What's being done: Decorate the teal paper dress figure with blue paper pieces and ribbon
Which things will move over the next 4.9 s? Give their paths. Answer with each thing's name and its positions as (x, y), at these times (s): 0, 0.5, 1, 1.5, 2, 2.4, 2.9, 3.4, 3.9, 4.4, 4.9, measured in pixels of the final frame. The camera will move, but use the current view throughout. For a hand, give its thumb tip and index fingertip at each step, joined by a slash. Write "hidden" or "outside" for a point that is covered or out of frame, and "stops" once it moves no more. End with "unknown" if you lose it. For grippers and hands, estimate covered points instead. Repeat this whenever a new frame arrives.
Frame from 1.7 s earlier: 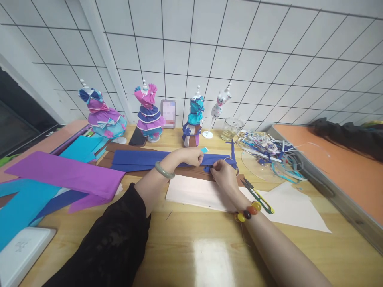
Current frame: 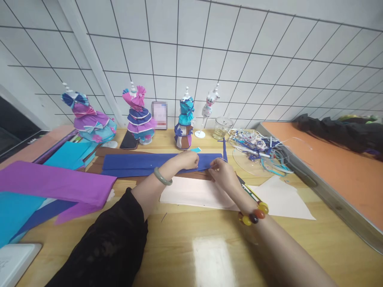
thin ring-shaped roll of white tape: (219, 163) (222, 166) (223, 166) hidden hidden hidden (218, 193) (218, 190) stops
left hand: (197, 167)/(195, 168) (197, 167)/(195, 168) (203, 165)/(203, 167) unknown
right hand: (213, 170)/(211, 167) (245, 178)/(247, 179) (226, 191)/(225, 193) (228, 188)/(226, 190) (242, 177)/(241, 181) (248, 176)/(246, 176) (244, 174)/(241, 171) (240, 179)/(236, 178) (239, 179)/(235, 182) (240, 178)/(234, 181) (240, 176)/(237, 181)

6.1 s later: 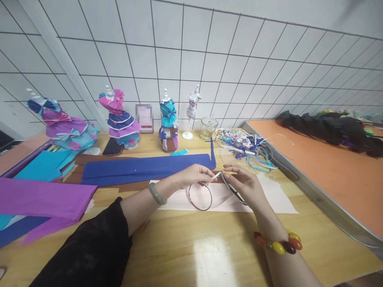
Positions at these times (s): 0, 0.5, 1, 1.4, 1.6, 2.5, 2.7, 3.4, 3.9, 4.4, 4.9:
thin ring-shaped roll of white tape: (200, 196) (200, 197) (199, 195) (199, 197) (200, 197) (201, 198) (201, 198) (203, 192) (202, 194) (201, 197) (199, 188)
yellow and black thread snips: (235, 191) (235, 191) (235, 191) hidden hidden hidden hidden hidden hidden hidden (230, 180)
left hand: (215, 182)/(217, 182) (215, 184)/(218, 183) (214, 184)/(217, 183) (215, 185)/(218, 185) (215, 183)/(218, 183) (219, 185)/(219, 185) (219, 186)/(218, 186) (215, 178)/(216, 174) (214, 180)/(217, 176) (213, 184)/(219, 180) (208, 174)/(212, 170)
right hand: (226, 176)/(224, 172) (222, 180)/(217, 180) (224, 178)/(219, 178) (222, 179)/(219, 183) (223, 178)/(219, 182) (222, 177)/(220, 179) (222, 176)/(220, 179) (219, 176)/(212, 168) (220, 176)/(218, 174) (222, 176)/(220, 179) (230, 184)/(230, 186)

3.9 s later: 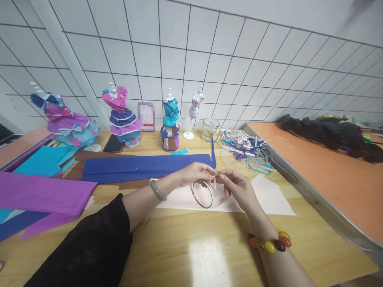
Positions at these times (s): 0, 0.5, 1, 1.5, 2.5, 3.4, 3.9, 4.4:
yellow and black thread snips: hidden hidden (230, 181) (242, 175) (222, 170) (222, 173) (224, 172) (236, 175)
left hand: (215, 180)/(218, 177) (214, 184)/(220, 180) (209, 174)/(213, 170) (210, 174)/(214, 170) (212, 174)/(215, 170) (212, 178)/(218, 174) (212, 177)/(218, 170) (216, 178)/(218, 167)
right hand: (222, 176)/(219, 175) (223, 176)/(220, 180) (230, 184)/(230, 186) (239, 174)/(237, 178) (224, 178)/(218, 183) (223, 178)/(216, 181) (228, 176)/(220, 176) (236, 177)/(236, 176)

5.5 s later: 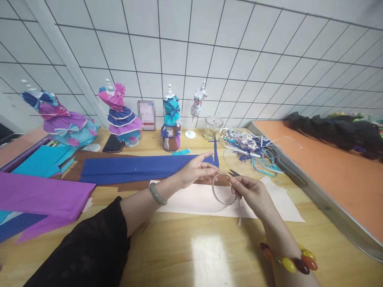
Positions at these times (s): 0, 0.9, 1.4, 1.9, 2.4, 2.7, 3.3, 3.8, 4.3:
yellow and black thread snips: (236, 175) (235, 175) (235, 175) (235, 173) (235, 175) (236, 175) (240, 178) (240, 179) (242, 186)
left hand: (217, 171)/(214, 153) (217, 175)/(220, 170) (222, 183)/(227, 176) (223, 185)/(232, 179) (225, 184)/(230, 181) (223, 185)/(229, 181) (221, 183)/(226, 182) (224, 182)/(226, 181) (223, 179)/(222, 182)
right hand: (231, 180)/(230, 187) (232, 179)/(230, 175) (227, 182)/(227, 178) (229, 180)/(226, 179) (228, 180)/(225, 178) (228, 182)/(224, 178) (228, 181)/(225, 181) (228, 181)/(223, 179) (225, 182)/(219, 178)

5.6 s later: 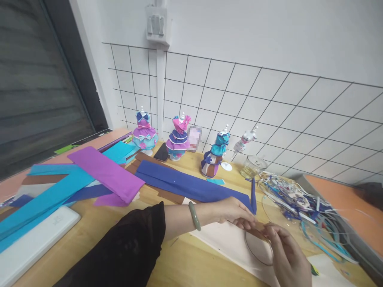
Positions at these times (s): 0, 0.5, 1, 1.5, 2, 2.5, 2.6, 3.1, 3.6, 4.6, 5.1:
left hand: (260, 220)/(258, 222) (204, 159)/(200, 157) unknown
right hand: (269, 230)/(265, 230) (261, 218)/(255, 217) (212, 170)/(213, 165) (207, 165)/(209, 160) (207, 166)/(210, 160) (207, 165)/(209, 160) (207, 165)/(208, 160) (206, 166)/(208, 160) (211, 167)/(213, 162) (212, 167)/(213, 162) (220, 166)/(221, 162)

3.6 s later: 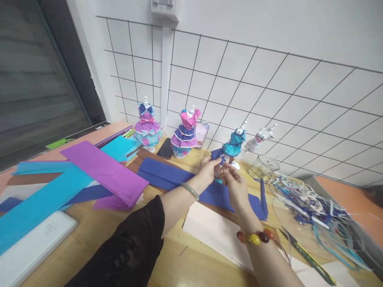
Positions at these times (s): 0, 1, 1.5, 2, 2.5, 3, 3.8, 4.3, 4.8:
teal paper dress figure: (231, 151) (231, 151) (231, 152) (229, 152) (234, 153) (241, 153) stops
left hand: (223, 160)/(220, 158) (222, 162)/(219, 158) (222, 162)/(219, 157) (213, 157)/(214, 158) unknown
right hand: (223, 169)/(223, 163) (224, 169)/(224, 162) (233, 169)/(234, 163) (292, 186)/(292, 186) (332, 249)/(322, 240) (309, 230)/(300, 225) (276, 240)/(265, 232) (275, 241)/(265, 233) (261, 228)/(249, 222)

